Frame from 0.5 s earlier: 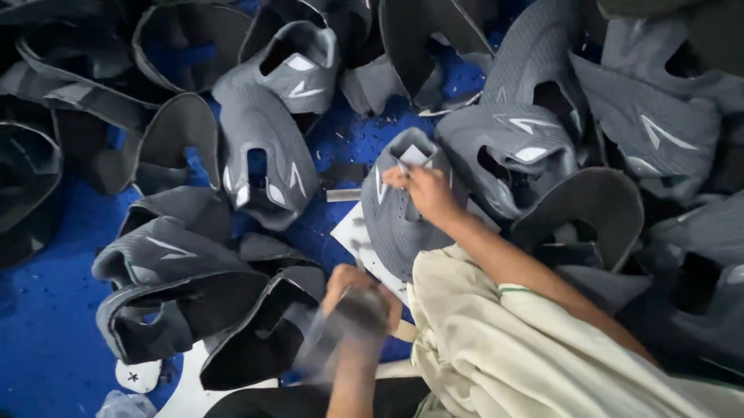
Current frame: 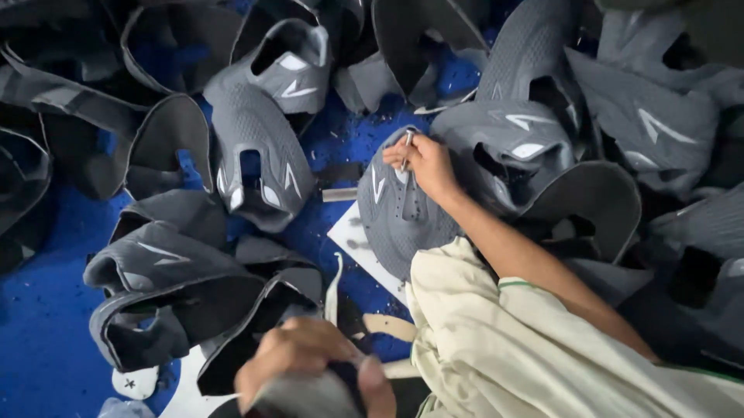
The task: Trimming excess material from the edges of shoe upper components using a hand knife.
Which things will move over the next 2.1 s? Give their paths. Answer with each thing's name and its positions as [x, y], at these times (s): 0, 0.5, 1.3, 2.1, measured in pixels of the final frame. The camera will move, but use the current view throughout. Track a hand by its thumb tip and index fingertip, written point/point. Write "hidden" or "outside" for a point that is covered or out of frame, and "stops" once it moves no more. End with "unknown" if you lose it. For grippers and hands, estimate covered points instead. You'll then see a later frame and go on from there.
metal mallet: [305, 395] [375, 341] stops
small metal hole punch: [407, 149] [465, 138] [460, 167] [459, 182]
gray shoe upper with white logos: [259, 151] [259, 151] [258, 155] [390, 183]
left hand: [378, 324]/[325, 314] [378, 363]/[348, 335] [293, 202]/[250, 201] [356, 204]/[338, 173]
right hand: [399, 150]/[395, 156] [476, 125]/[463, 128] [450, 173]/[436, 170] [432, 205]/[424, 172]

